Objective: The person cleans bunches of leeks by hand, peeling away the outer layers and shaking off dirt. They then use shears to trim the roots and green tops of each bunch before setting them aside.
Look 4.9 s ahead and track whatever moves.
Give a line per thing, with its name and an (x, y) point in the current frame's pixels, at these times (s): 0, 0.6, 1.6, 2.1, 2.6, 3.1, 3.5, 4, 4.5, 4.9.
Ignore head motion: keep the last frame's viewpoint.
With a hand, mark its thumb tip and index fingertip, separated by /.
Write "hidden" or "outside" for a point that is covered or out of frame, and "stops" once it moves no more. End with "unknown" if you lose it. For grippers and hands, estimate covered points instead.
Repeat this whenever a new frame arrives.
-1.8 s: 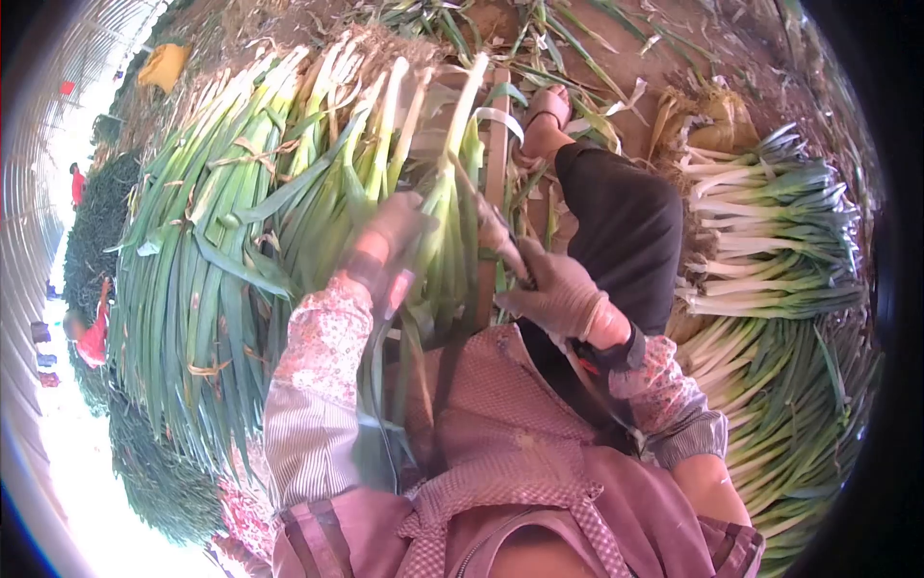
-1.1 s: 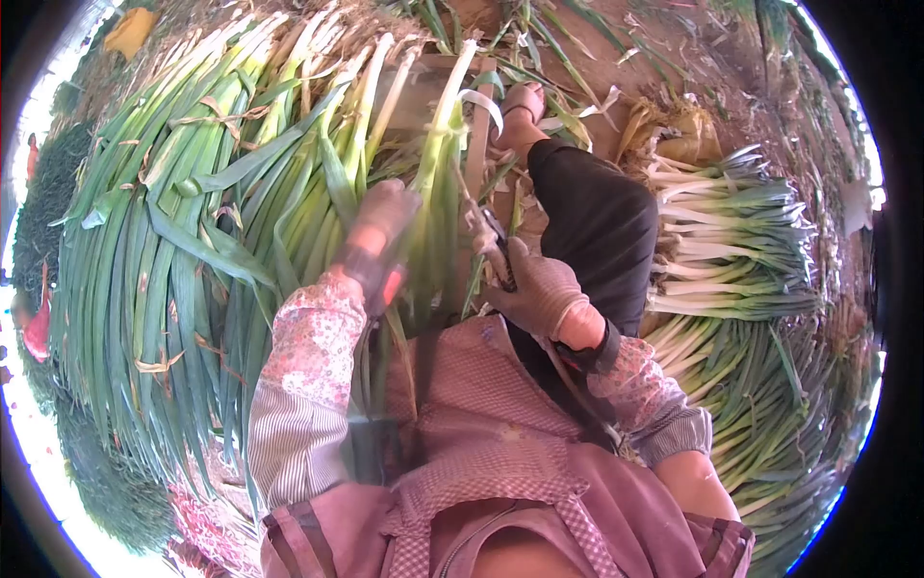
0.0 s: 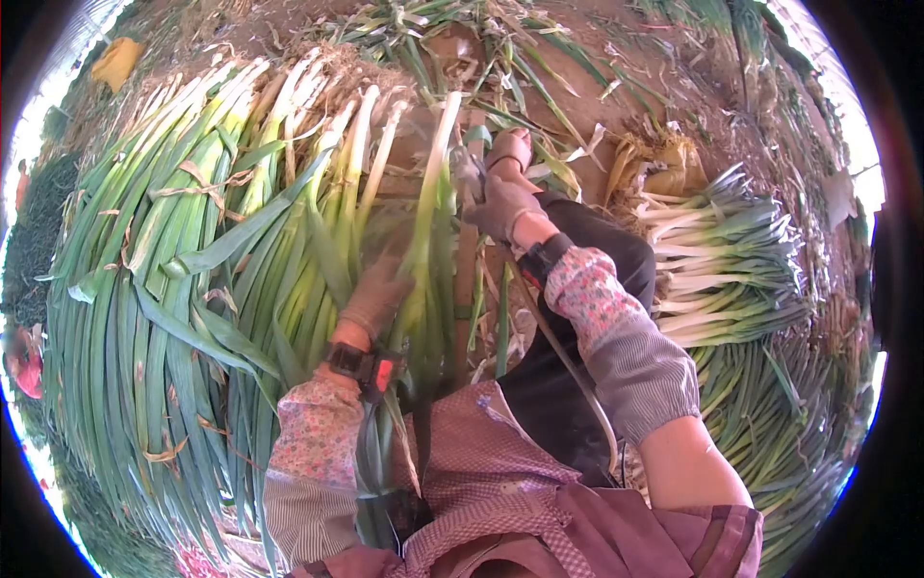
metal air gun with hose: (468, 173) (446, 265) (457, 306) (464, 327) (420, 198) (447, 234) (471, 230) (454, 273) (439, 324) (447, 283)
long leek: (344, 224) (344, 229) (385, 251) (392, 270) (390, 263) (388, 264) (423, 282) (413, 281) stops
slender leek: hidden hidden hidden hidden hidden hidden (370, 244) (370, 244) (361, 260) (361, 261)
left hand: (409, 280)/(409, 266) (382, 263)/(366, 249) (401, 267)/(373, 261) (408, 292)/(376, 273) (402, 296)/(382, 269) (397, 300)/(389, 267) (429, 326)/(409, 294) (377, 312)/(363, 319) (373, 284)/(355, 270) (375, 280)/(356, 268)
right hand: (469, 207)/(494, 193) (455, 305)/(470, 278) (472, 345)/(484, 312) (481, 379)/(489, 332) (430, 235)/(448, 206) (448, 277)/(458, 243) (472, 272)/(491, 236) (458, 317)/(475, 285) (453, 362)/(459, 328) (453, 327)/(470, 294)

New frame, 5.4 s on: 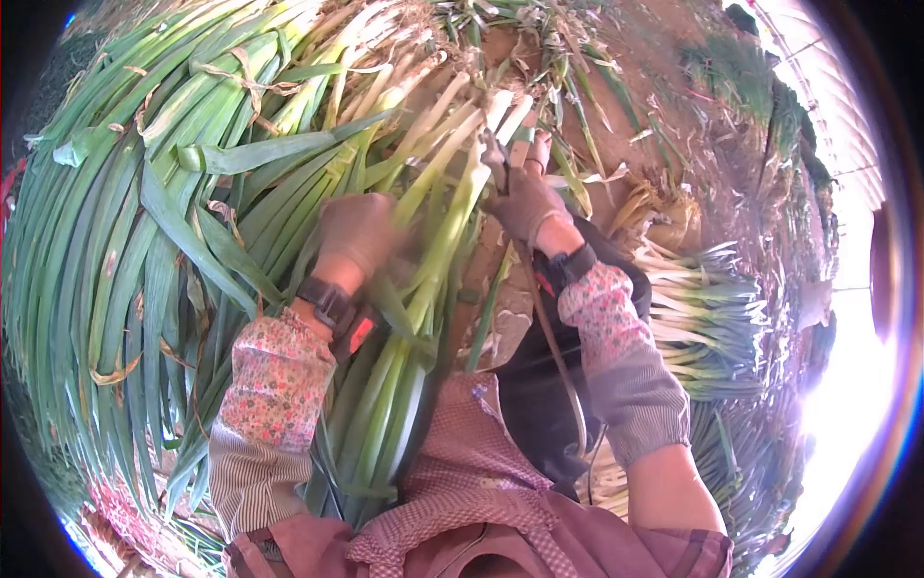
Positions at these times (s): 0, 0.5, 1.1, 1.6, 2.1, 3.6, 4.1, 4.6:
metal air gun with hose: (497, 162) (519, 232) (501, 384) (501, 337) (519, 181) (445, 268) (447, 260) (463, 245)
slender leek: (404, 210) (423, 216) (411, 238) (390, 243) (412, 237) (427, 197) stops
left hand: (402, 240)/(387, 213) (438, 257)/(405, 225) (408, 290)/(407, 275) (436, 298)/(416, 286) (434, 292)/(415, 277) (372, 207)/(347, 181) (394, 205)/(348, 187) (371, 201)/(353, 186)
right hand: (489, 207)/(521, 161) (508, 272)/(529, 255) (513, 438)/(519, 396) (505, 389)/(522, 358) (516, 214)/(529, 202) (447, 325)/(466, 293) (448, 316)/(459, 275) (466, 302)/(486, 274)

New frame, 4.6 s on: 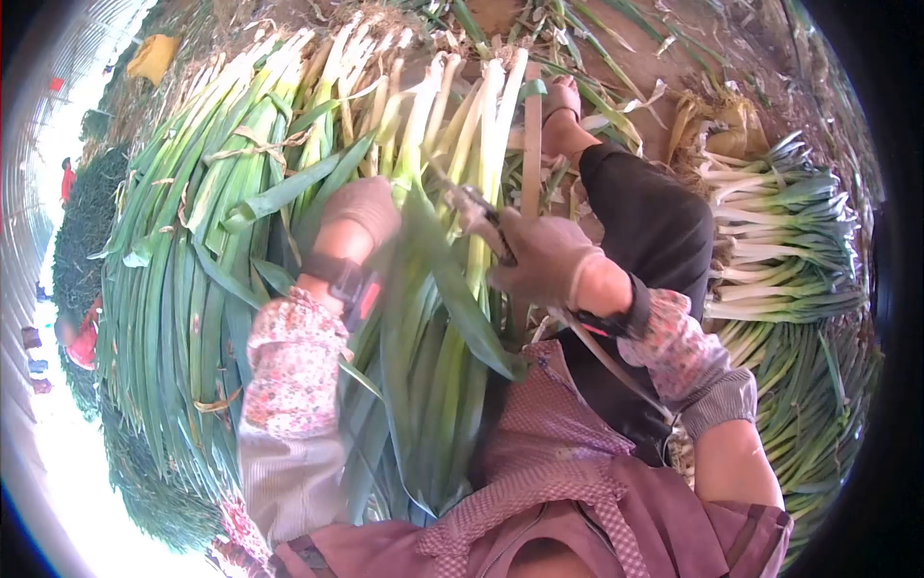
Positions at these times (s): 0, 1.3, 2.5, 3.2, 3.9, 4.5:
metal air gun with hose: (481, 221) (486, 178) (479, 139) (513, 268) (500, 124) (514, 145)
thick leek: (403, 185) (445, 219) (446, 218) (422, 222) (472, 242) (488, 247)
left hand: (394, 208)/(378, 199) (454, 257)/(429, 239) (463, 258)/(434, 241) (415, 247)/(410, 225) (478, 280)/(462, 244) (491, 291)/(471, 266)
right hand: (497, 273)/(515, 241) (500, 228)/(517, 198) (488, 178)/(506, 165) (534, 330)/(538, 282) (505, 162)/(526, 154) (516, 191)/(532, 171)

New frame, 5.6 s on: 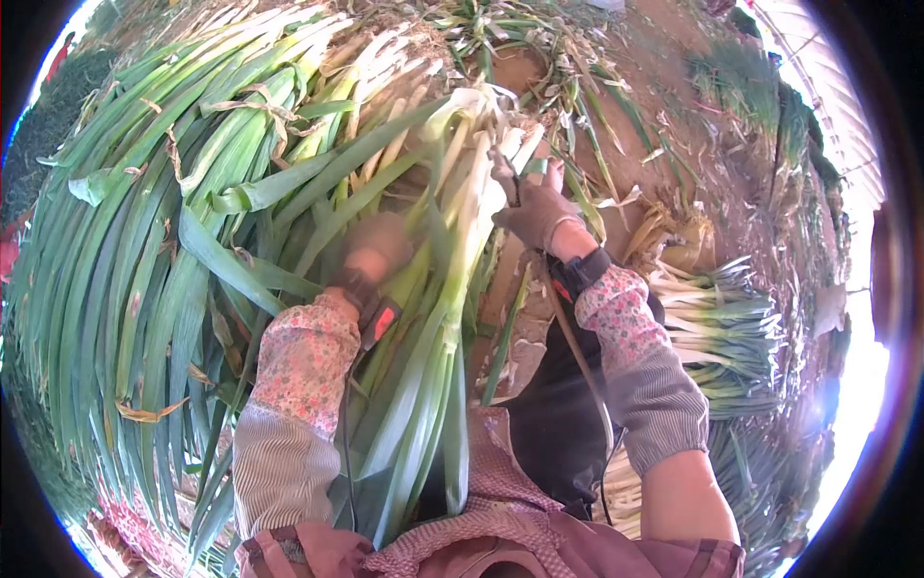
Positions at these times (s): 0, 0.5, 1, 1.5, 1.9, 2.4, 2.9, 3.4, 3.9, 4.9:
metal air gun with hose: (505, 176) (515, 197) (498, 227) (498, 264) (507, 300) (467, 298) (461, 207) (464, 152) (502, 305) (481, 299)
leek with loose outer leaf: (411, 253) (437, 243) (430, 284) hidden hidden hidden hidden hidden hidden hidden
long leek: hidden hidden hidden hidden (409, 209) (395, 229) (396, 227) (407, 227) (412, 240) (404, 243)
left hand: (416, 239)/(398, 240) (433, 269)/(420, 262) (414, 256)/(399, 252) (379, 195)/(351, 189) (418, 244)/(386, 229) (418, 250)/(383, 220) (408, 249)/(383, 223) (416, 250)/(392, 212) (393, 234)/(393, 214) (385, 234)/(387, 219)
right hand: (509, 218)/(518, 202) (511, 237)/(531, 187) (498, 275)/(507, 243) (503, 317)/(515, 286) (508, 352)/(516, 314) (488, 346)/(476, 303) (466, 247)/(487, 224) (463, 188)/(488, 179) (506, 356)/(518, 311) (492, 353)/(502, 318)

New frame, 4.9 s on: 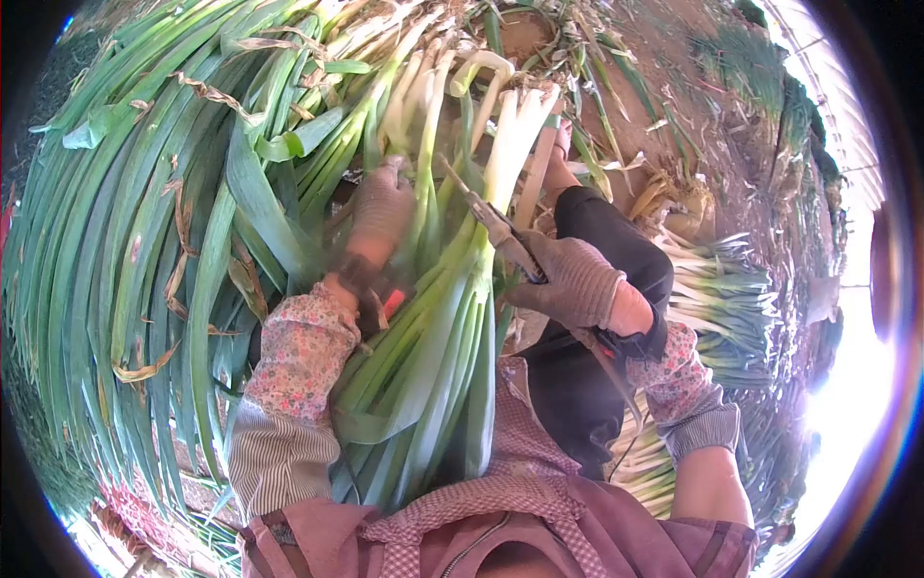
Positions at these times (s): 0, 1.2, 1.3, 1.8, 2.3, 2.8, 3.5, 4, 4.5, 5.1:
metal air gun with hose: (508, 241) (558, 140) (548, 154) (540, 154) (486, 205) (487, 223) (483, 147) (510, 115) (543, 135) (507, 169)
long leek: (423, 188) (479, 199) (479, 200) (454, 194) (431, 186) (431, 186) hidden hidden hidden hidden
slender leek: hidden (400, 146) (400, 146) (400, 146) (392, 157) (408, 163) (413, 161) (449, 173) (464, 183) (459, 190)
left hand: (404, 177)/(405, 163) (477, 231)/(473, 181) (475, 230)/(473, 177) (453, 181)/(448, 174) (389, 188)/(377, 190) (413, 185)/(388, 185) (411, 191)/(396, 180) (441, 213)/(423, 198) (446, 241)/(434, 225) (415, 184)/(398, 167)
right hand: (521, 296)/(529, 262) (550, 177)/(564, 165) (549, 185)/(565, 173) (537, 194)/(555, 167) (505, 255)/(519, 233) (502, 279)/(517, 252) (499, 192)/(518, 172) (508, 155)/(529, 147) (540, 174)/(572, 132) (515, 209)/(529, 197)

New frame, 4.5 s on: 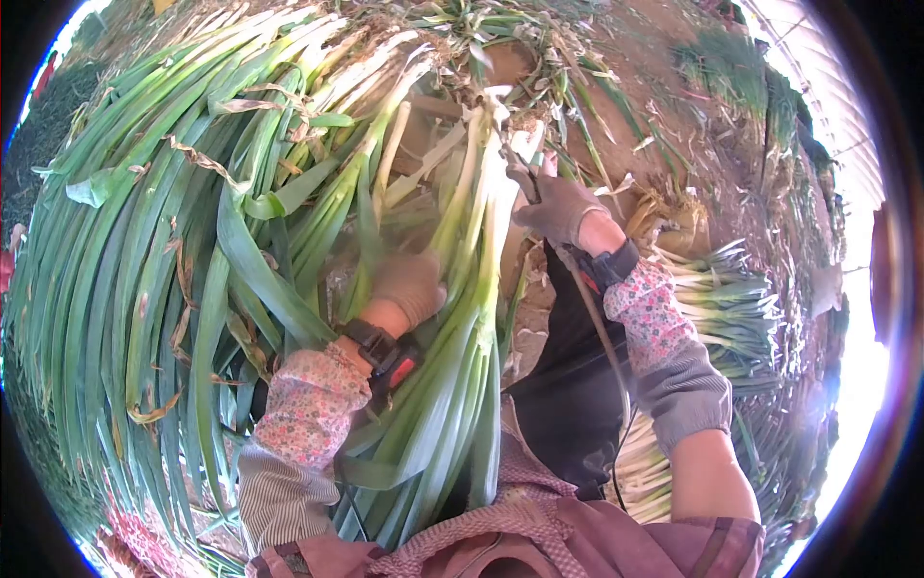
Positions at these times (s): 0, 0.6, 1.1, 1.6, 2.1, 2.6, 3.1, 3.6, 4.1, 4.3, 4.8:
metal air gun with hose: (523, 176) (488, 214) (473, 232) (450, 263) (446, 209) (432, 182) (448, 149) (456, 159) (463, 199) (541, 196) (547, 216)
thick leek: (351, 176) (351, 176) (369, 168) (372, 199) (376, 185) (367, 201) (367, 229) (369, 238) (347, 214) (416, 214) (457, 241)
left hand: (434, 287)/(423, 272) (402, 235)/(385, 218) (364, 196)/(344, 173) (376, 224)/(358, 198) (382, 205)/(364, 191) (368, 226)/(361, 205) (374, 257)/(364, 233) (379, 262)/(366, 247) (358, 252)/(355, 215) (412, 263)/(408, 226) (442, 292)/(440, 253)
right hand: (521, 216)/(551, 169) (498, 253)/(512, 238) (477, 280)/(491, 247) (463, 313)/(482, 280) (461, 242)/(478, 240) (447, 229)/(467, 215) (452, 189)/(472, 185) (472, 200)/(487, 198) (476, 238)/(493, 225) (533, 233)/(550, 215) (544, 260)/(560, 248)

